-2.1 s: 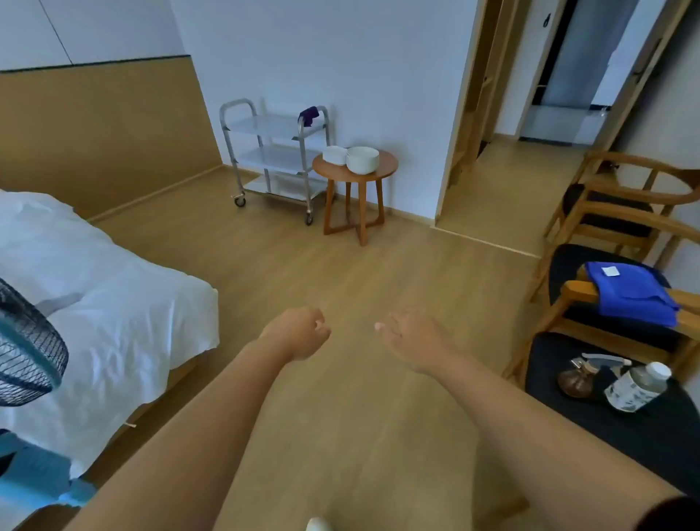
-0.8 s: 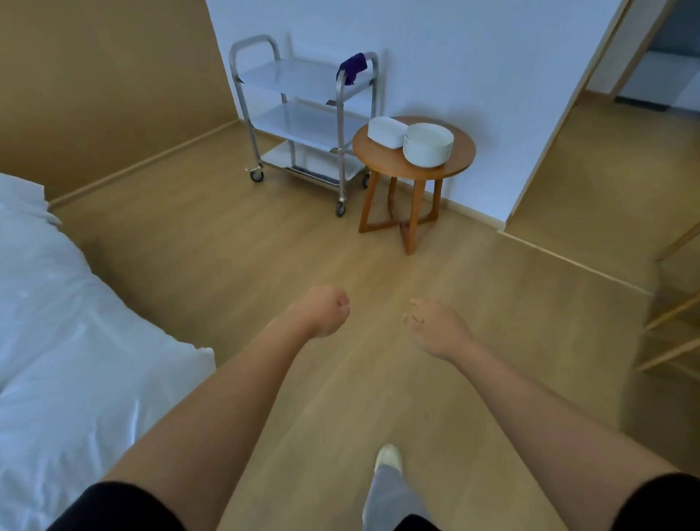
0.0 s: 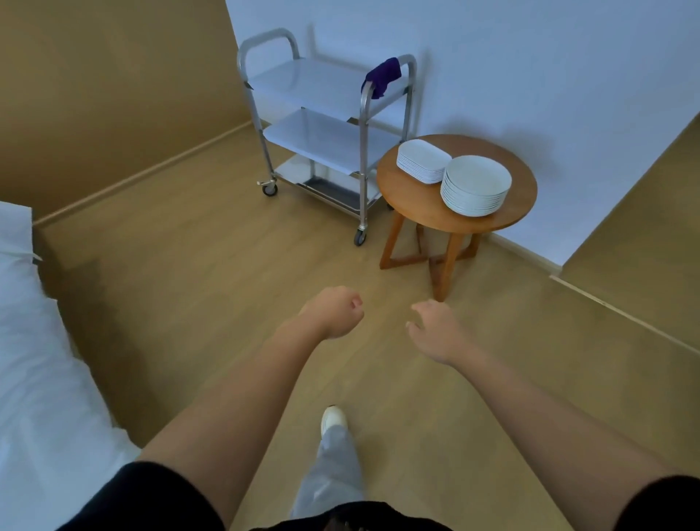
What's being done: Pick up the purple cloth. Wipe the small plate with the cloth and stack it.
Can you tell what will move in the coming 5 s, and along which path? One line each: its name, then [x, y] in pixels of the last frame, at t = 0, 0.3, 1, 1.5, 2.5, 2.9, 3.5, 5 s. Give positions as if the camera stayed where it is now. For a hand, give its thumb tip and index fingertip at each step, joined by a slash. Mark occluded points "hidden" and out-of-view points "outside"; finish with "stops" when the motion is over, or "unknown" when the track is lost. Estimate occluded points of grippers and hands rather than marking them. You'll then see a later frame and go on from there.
purple cloth: [382, 77] [382, 77] [382, 77] [382, 77] [388, 64] [418, 89] [429, 131] [427, 144]
small white oblong plate: [423, 154] [423, 154] [423, 154] [423, 154] [423, 154] [423, 154] [423, 154] [420, 169]
left hand: [358, 304]/[360, 307] [337, 220]/[339, 228] [352, 126]/[352, 133] [363, 85]/[363, 92] [390, 72]/[395, 72] [416, 89]/[424, 87] [413, 134]/[413, 136] [404, 148]/[402, 153]
right hand: [407, 319]/[415, 309] [379, 242]/[386, 238] [378, 143]/[382, 144] [383, 104]/[385, 104] [404, 74]/[393, 80] [432, 79]/[416, 88] [438, 126]/[437, 136] [435, 142]/[436, 148]

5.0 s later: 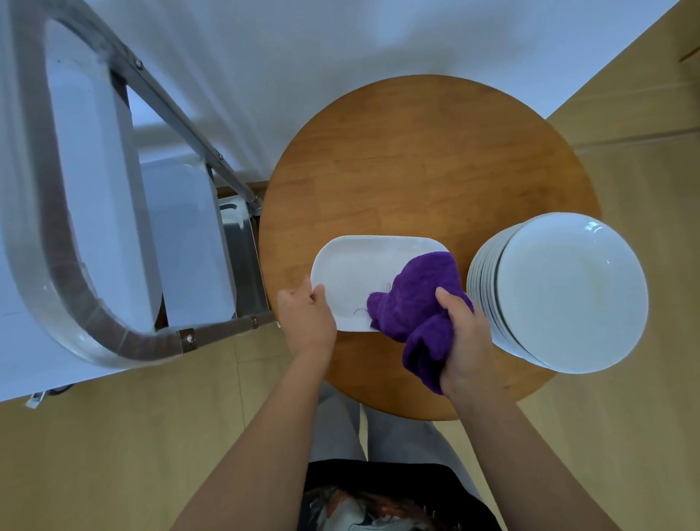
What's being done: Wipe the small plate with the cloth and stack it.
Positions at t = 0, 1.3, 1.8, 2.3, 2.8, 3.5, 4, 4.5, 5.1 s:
purple cloth: [422, 312] [394, 284] [451, 263] [430, 293] [384, 311] [417, 298] [381, 288] [379, 313] [436, 291]
small white oblong plate: [374, 281] [408, 289] [378, 283] [389, 275] [377, 270] [359, 268] [336, 223] [345, 272] [390, 208]
left hand: [312, 281]/[313, 286] [318, 269]/[345, 255] [294, 268]/[327, 253] [295, 261]/[339, 247] [284, 257]/[334, 264] [266, 228]/[305, 239] [290, 238]/[319, 245] [308, 224]/[338, 242] [316, 233]/[344, 224]
right hand: [431, 287]/[431, 283] [335, 277]/[335, 231] [406, 255]/[415, 217] [392, 295]/[415, 264] [333, 346]/[305, 308] [393, 327]/[370, 305] [346, 314]/[343, 288] [381, 357]/[344, 335] [418, 266]/[414, 244]

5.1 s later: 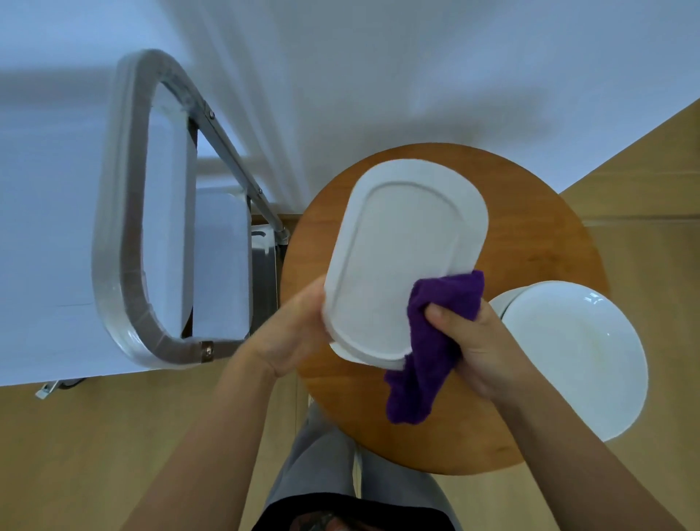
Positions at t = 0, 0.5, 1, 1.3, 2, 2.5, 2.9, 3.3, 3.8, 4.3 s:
purple cloth: [432, 337] [431, 275] [405, 238] [449, 254] [394, 287] [439, 291] [424, 353] [433, 234] [377, 298] [463, 274]
small white oblong plate: [402, 261] [371, 286] [383, 323] [373, 280] [385, 229] [391, 265] [389, 279] [382, 291] [384, 233] [390, 207]
left hand: [337, 274]/[361, 267] [361, 323]/[353, 268] [380, 353]/[388, 289] [360, 339]/[357, 272] [344, 259]/[385, 270] [425, 328]/[426, 287] [336, 278]/[341, 263] [317, 265]/[359, 265] [327, 218]/[349, 229] [352, 185]/[355, 200]
right hand: [420, 313]/[418, 294] [406, 291]/[429, 243] [384, 231]/[399, 212] [427, 218]/[434, 208] [365, 291]/[411, 263] [395, 278]/[417, 275] [413, 289]/[419, 287] [406, 231]/[427, 203] [351, 300]/[350, 287] [480, 239]/[471, 253]

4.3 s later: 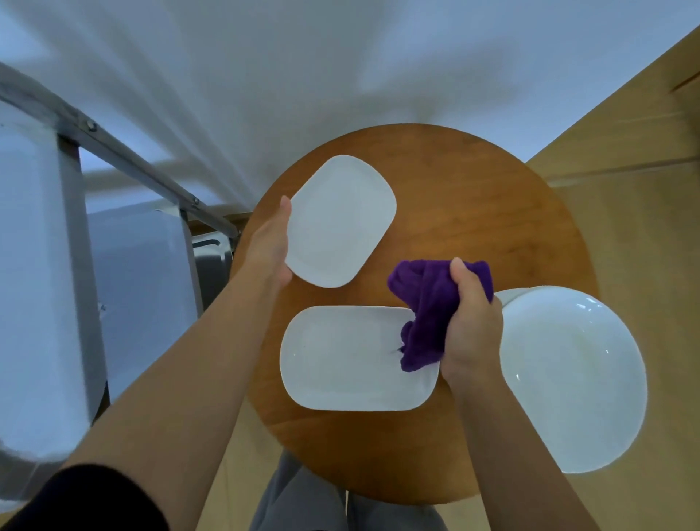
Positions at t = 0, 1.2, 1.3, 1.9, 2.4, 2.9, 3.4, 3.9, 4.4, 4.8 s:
purple cloth: [432, 304] [419, 340] [420, 353] [422, 379] [434, 380] [462, 397] [359, 412] [371, 414] [410, 383] [330, 400]
small white oblong plate: [338, 221] [353, 242] stops
small white oblong plate: [359, 358] [359, 358] [359, 358] [354, 357] [349, 361] [363, 380] [376, 363] [336, 369] [336, 393] [341, 371]
left hand: [290, 194]/[301, 208] [289, 327]/[284, 325] [285, 334]/[282, 329] [276, 330]/[281, 335] [262, 329]/[290, 331] [274, 347]/[325, 329] [249, 350]/[306, 338] [202, 338]/[271, 325] [225, 349]/[287, 350] [227, 343]/[287, 330]
right hand: [448, 258]/[439, 277] [432, 284]/[416, 310] [435, 295]/[416, 322] [441, 336]/[427, 349] [458, 342]/[444, 337] [396, 340]/[458, 309] [266, 406]/[278, 332] [300, 477]/[289, 434] [372, 353]/[378, 307] [240, 423]/[242, 336]

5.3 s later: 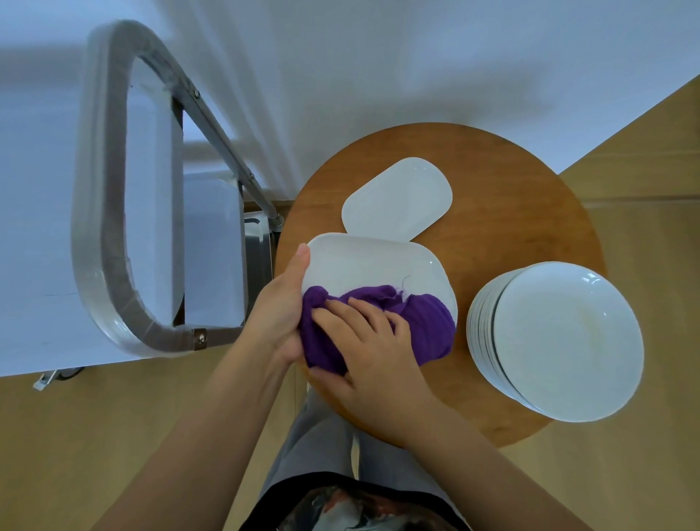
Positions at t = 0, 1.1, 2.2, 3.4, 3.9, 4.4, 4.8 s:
purple cloth: [380, 321] [414, 307] [392, 260] [402, 328] [440, 357] [401, 266] [396, 228]
small white oblong plate: [377, 285] [358, 255] [354, 313] [354, 258] [362, 268] [384, 359] [393, 336]
left hand: [303, 242]/[325, 264] [321, 243]/[334, 245] [338, 232]/[372, 268] [291, 222]/[320, 233] [359, 286]/[341, 251] [390, 338]/[404, 295] [389, 335]/[391, 280]
right hand: [310, 363]/[313, 315] [366, 315]/[366, 295] [377, 259]/[385, 222] [357, 333]/[381, 302] [432, 309]/[445, 289] [353, 266]/[342, 223] [359, 232]/[392, 181]

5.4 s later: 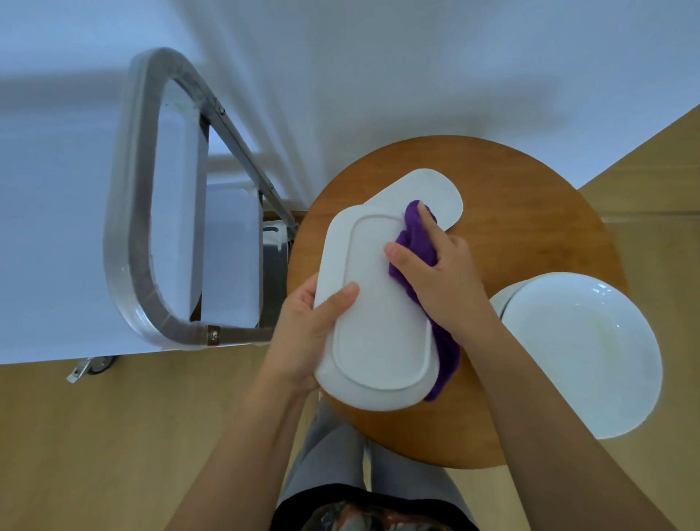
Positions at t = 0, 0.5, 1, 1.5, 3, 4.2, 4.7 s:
purple cloth: [421, 279] [412, 295] [392, 296] [414, 301] [409, 307] [441, 284] [438, 287]
small white oblong plate: [377, 307] [363, 262] [342, 254] [360, 277] [407, 242] [407, 215] [407, 214]
left hand: [362, 290]/[360, 268] [328, 255]/[357, 252] [308, 265]/[358, 258] [309, 272]/[351, 262] [402, 265]/[414, 293] [361, 221]/[360, 215] [362, 221]/[356, 222]
right hand: [389, 239]/[420, 201] [373, 289]/[387, 241] [359, 307]/[356, 269] [399, 274]/[420, 235] [408, 258]/[405, 246] [458, 247]/[460, 248] [443, 273]/[450, 262]

